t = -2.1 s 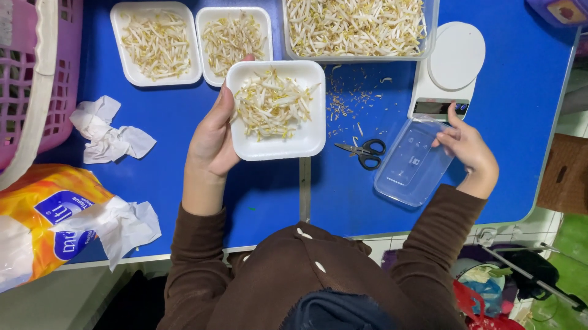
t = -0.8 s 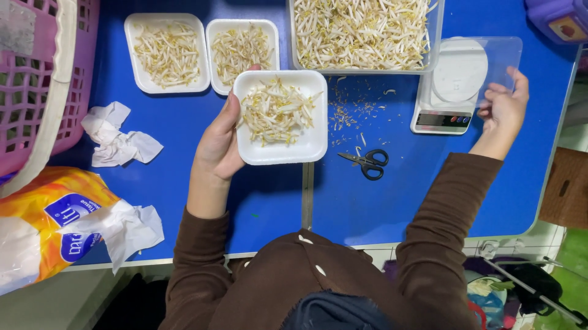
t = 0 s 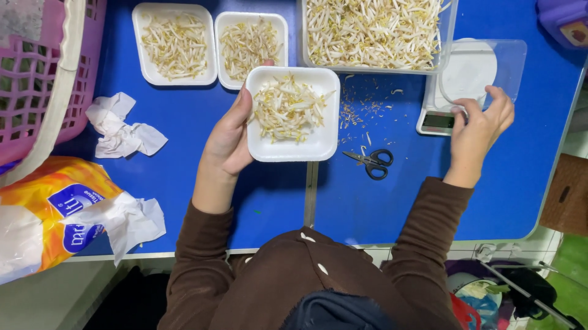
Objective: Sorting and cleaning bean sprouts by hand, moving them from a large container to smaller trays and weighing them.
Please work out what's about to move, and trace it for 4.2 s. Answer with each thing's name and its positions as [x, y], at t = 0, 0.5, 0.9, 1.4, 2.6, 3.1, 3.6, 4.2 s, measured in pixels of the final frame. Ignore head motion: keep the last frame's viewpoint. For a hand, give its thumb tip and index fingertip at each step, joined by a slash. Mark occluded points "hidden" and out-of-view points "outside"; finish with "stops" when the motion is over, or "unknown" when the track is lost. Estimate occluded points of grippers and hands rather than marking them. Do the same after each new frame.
small clear plastic container: [481, 75] [492, 69] stops
right hand: [459, 106]/[456, 106] [474, 101]/[465, 98] [474, 98]/[467, 96] [462, 98]/[460, 96] [469, 100]/[470, 93] [478, 108]/[480, 99] [465, 141]/[458, 120] [472, 101]/[472, 89]

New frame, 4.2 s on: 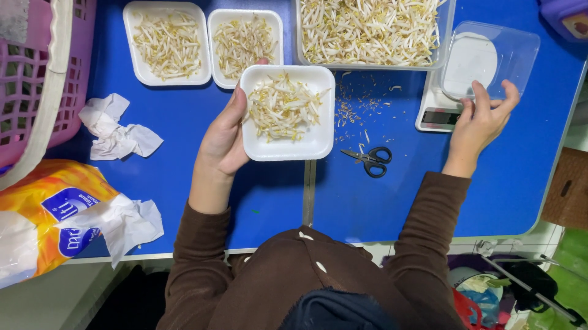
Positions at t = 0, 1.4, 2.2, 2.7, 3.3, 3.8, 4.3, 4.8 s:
small clear plastic container: [491, 63] [503, 58] [490, 60] stops
right hand: [472, 97]/[472, 85] [490, 88]/[481, 91] [476, 91]/[470, 91] [472, 92]/[467, 92] [474, 98]/[473, 93] [486, 109]/[495, 98] [478, 96]/[477, 91] [484, 119]/[511, 109]

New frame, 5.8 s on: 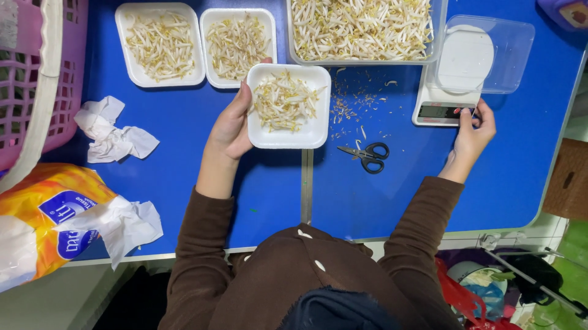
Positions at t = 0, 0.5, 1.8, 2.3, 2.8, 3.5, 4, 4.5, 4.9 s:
white foam tray of bean sprouts: [288, 105] [288, 113] [291, 120] [289, 121] [289, 122] [289, 121] [288, 120] [290, 115] [290, 115]
left hand: [247, 83]/[271, 64] [253, 93]/[274, 75] [253, 96]/[281, 83] [246, 103]/[280, 87] [251, 103]/[283, 89] [250, 105]/[275, 85] [249, 101]/[276, 83] [252, 98]/[276, 79] [251, 98]/[276, 77]
right hand: [467, 109]/[478, 98] [466, 108]/[476, 97] [473, 114]/[480, 105] [463, 122]/[479, 112] [463, 121]/[480, 110] [463, 119]/[481, 108] [477, 115]/[485, 105] [556, 89]/[561, 77] [546, 56]/[564, 47]

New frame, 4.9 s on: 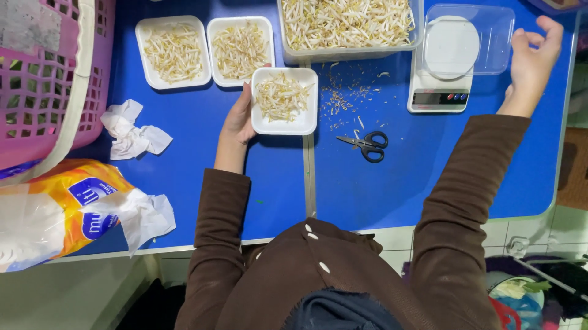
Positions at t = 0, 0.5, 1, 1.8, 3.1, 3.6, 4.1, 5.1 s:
left hand: [247, 85]/[270, 68] [250, 79]/[274, 60] [253, 79]/[264, 57] [250, 79]/[262, 57] [248, 78]/[260, 57] [249, 78]/[261, 59] [249, 76]/[262, 59] [256, 80]/[270, 64]
right hand: [523, 31]/[539, 20] [408, 45]/[406, 42] [284, 92]/[274, 75] [275, 103]/[267, 103] [294, 93]/[283, 94] [290, 96]/[280, 94] [291, 82]/[278, 79] [298, 88]/[272, 81]

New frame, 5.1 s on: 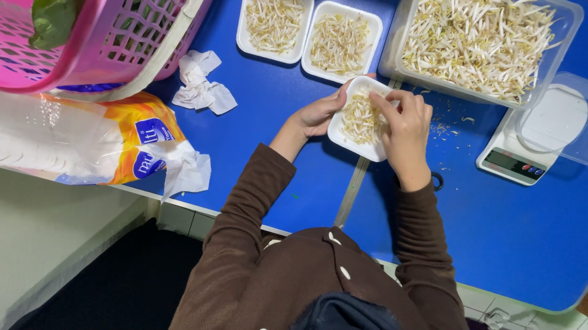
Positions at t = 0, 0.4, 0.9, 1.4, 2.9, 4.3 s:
white foam tray of bean sprouts: [366, 117] [369, 117] [369, 115] [370, 114] [370, 109] [263, 15]
left hand: [351, 87]/[365, 73] [351, 86]/[366, 72] [349, 86]/[368, 71] [349, 86]/[366, 71] [345, 83]/[363, 67] outside
right hand: [394, 113]/[373, 98] [382, 112]/[378, 113] [376, 114]/[369, 111] [379, 115]/[363, 109] [365, 125]/[368, 117] [446, 118]/[440, 116]

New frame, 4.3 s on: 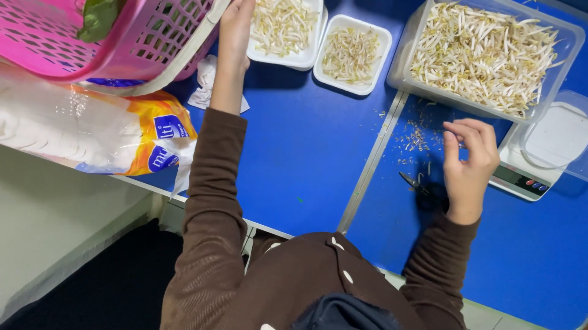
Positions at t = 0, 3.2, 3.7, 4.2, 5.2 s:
white foam tray of bean sprouts: [281, 26] [299, 30] stops
empty white foam tray: hidden hidden [393, 23] [341, 127] [343, 133]
left hand: outside/[257, 8] [371, 145]/[374, 143] [377, 174]/[383, 171] [395, 244]/[393, 241] [398, 231]/[397, 227]

